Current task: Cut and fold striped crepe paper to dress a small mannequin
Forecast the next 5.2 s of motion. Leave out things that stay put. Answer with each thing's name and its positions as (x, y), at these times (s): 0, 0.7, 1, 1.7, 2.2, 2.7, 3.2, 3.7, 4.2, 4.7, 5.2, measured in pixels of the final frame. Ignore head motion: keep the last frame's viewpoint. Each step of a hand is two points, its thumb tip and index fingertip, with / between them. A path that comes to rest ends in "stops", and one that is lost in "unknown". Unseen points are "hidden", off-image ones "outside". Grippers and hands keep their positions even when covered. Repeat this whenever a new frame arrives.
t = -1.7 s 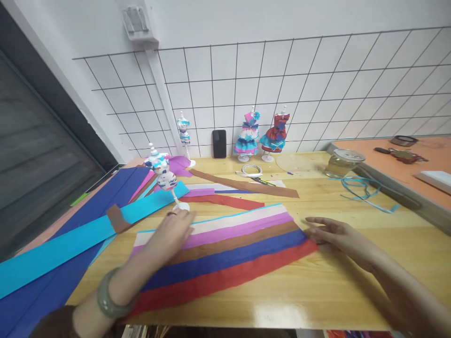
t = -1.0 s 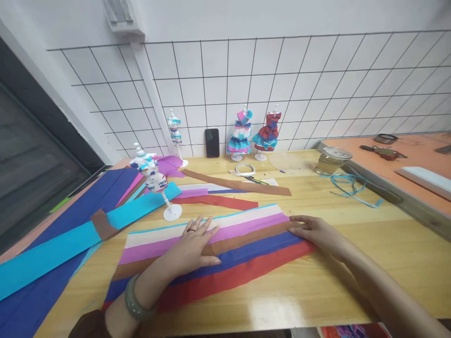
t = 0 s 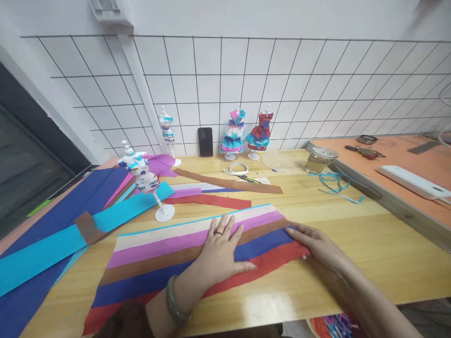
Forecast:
striped crepe paper sheet: (203, 254) (191, 258) (187, 258) (187, 260) (192, 258) (203, 254) (201, 252) (199, 255) (186, 257) (177, 257) (181, 256)
left hand: (254, 271)/(245, 227) (252, 266)/(241, 224) (239, 246)/(240, 220) (215, 214)/(221, 208) (197, 201)/(210, 198) (234, 224)/(236, 219) (250, 246)/(247, 222) (253, 257)/(248, 221) (245, 257)/(245, 228) (214, 269)/(221, 245) (211, 220)/(214, 224)
right hand: (287, 233)/(279, 226) (263, 232)/(252, 212) (243, 241)/(236, 212) (218, 246)/(220, 219) (246, 244)/(239, 222) (286, 228)/(277, 222) (278, 219)/(277, 223) (271, 214)/(270, 222) (231, 229)/(226, 223) (215, 237)/(218, 220) (243, 281)/(240, 243)

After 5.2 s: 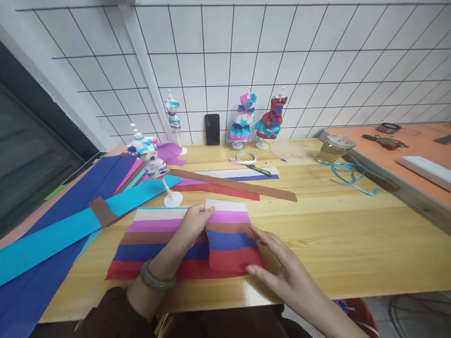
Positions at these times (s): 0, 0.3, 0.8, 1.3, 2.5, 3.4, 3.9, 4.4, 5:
left hand: (220, 207)/(222, 211) (219, 206)/(223, 208) (216, 205)/(221, 204) (218, 206)/(222, 206) (221, 212)/(216, 201) (215, 212)/(208, 196) (213, 214)/(209, 198) stops
right hand: (253, 265)/(250, 230) (255, 271)/(257, 239) (244, 277)/(253, 238) (260, 267)/(252, 242) (239, 226)/(235, 209) (230, 244)/(229, 218) (231, 243)/(229, 218) (239, 229)/(235, 213) (245, 207)/(252, 212)

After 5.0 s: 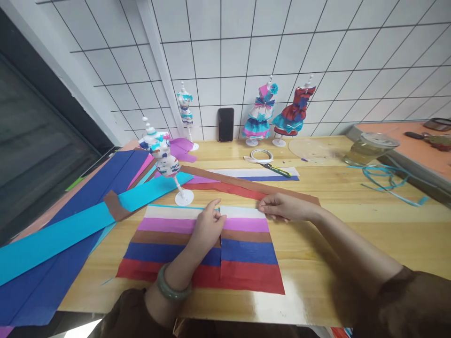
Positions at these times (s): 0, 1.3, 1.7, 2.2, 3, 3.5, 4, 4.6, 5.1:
left hand: (225, 215)/(221, 199) (226, 220)/(216, 195) (225, 221)/(217, 196) (225, 222)/(219, 196) (227, 224)/(228, 217) (252, 260)/(249, 226) (251, 280)/(250, 228) unknown
right hand: (261, 210)/(268, 217) (254, 210)/(265, 215) (255, 210)/(265, 216) (255, 210)/(265, 215) (255, 211)/(265, 216) (256, 212)/(264, 216) (256, 211)/(264, 215) (263, 257)/(255, 231) (261, 264)/(254, 230)

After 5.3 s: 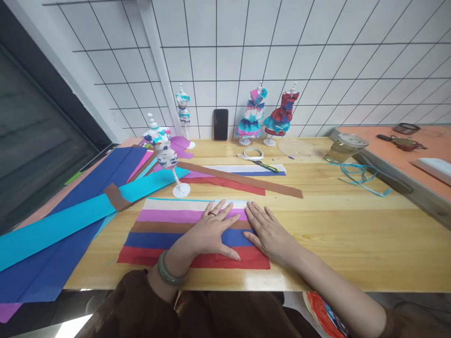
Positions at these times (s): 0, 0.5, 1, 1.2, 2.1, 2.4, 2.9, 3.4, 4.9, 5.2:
left hand: (238, 259)/(241, 215) (231, 262)/(236, 217) (220, 266)/(227, 218) (216, 264)/(220, 217) (137, 228)/(136, 209) (128, 223)/(128, 211) (148, 228)/(148, 214) (155, 242)/(157, 231) (208, 199)/(212, 187) (204, 195)/(208, 183)
right hand: (245, 235)/(244, 209) (245, 243)/(243, 210) (245, 260)/(240, 221) unknown

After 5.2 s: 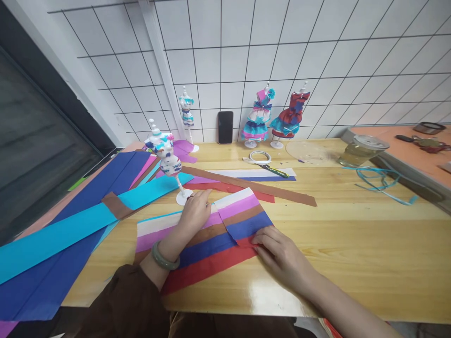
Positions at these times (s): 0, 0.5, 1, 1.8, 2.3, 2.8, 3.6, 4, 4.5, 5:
left hand: (209, 203)/(213, 190) (208, 201)/(216, 190) (210, 201)/(215, 189) (217, 202)/(218, 203) (227, 209)/(230, 201) (233, 224)/(236, 208) (234, 236)/(235, 211) stops
right hand: (259, 246)/(252, 246) (259, 248)/(251, 247) (258, 248)/(249, 246) (267, 246)/(262, 234) (277, 247)/(269, 242) (279, 244)/(272, 237) (241, 218)/(238, 195) (243, 213)/(244, 192) (247, 214)/(248, 193) (262, 279)/(256, 243)

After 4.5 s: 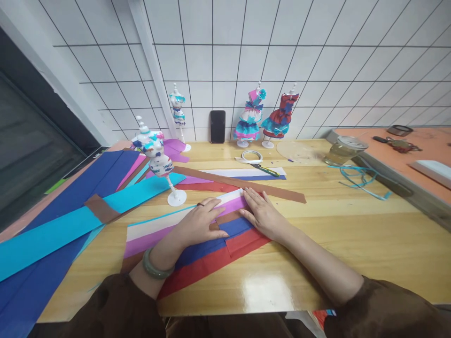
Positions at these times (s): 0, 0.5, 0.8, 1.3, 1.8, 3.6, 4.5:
small white mannequin with blue and purple scraps: (157, 158) (157, 158) (157, 158) (157, 158) (157, 158) (158, 160) (234, 176)
left hand: (227, 237)/(228, 211) (227, 238)/(227, 211) (226, 237)/(227, 210) (227, 237)/(227, 210) (227, 237)/(227, 210) (178, 186)/(173, 186) (206, 201)/(210, 193)
right hand: (240, 213)/(241, 193) (255, 277)/(249, 242) (265, 272)/(257, 242) (241, 220)/(239, 198) (242, 216)/(243, 195) (252, 204)/(250, 198) (258, 188)/(261, 170)

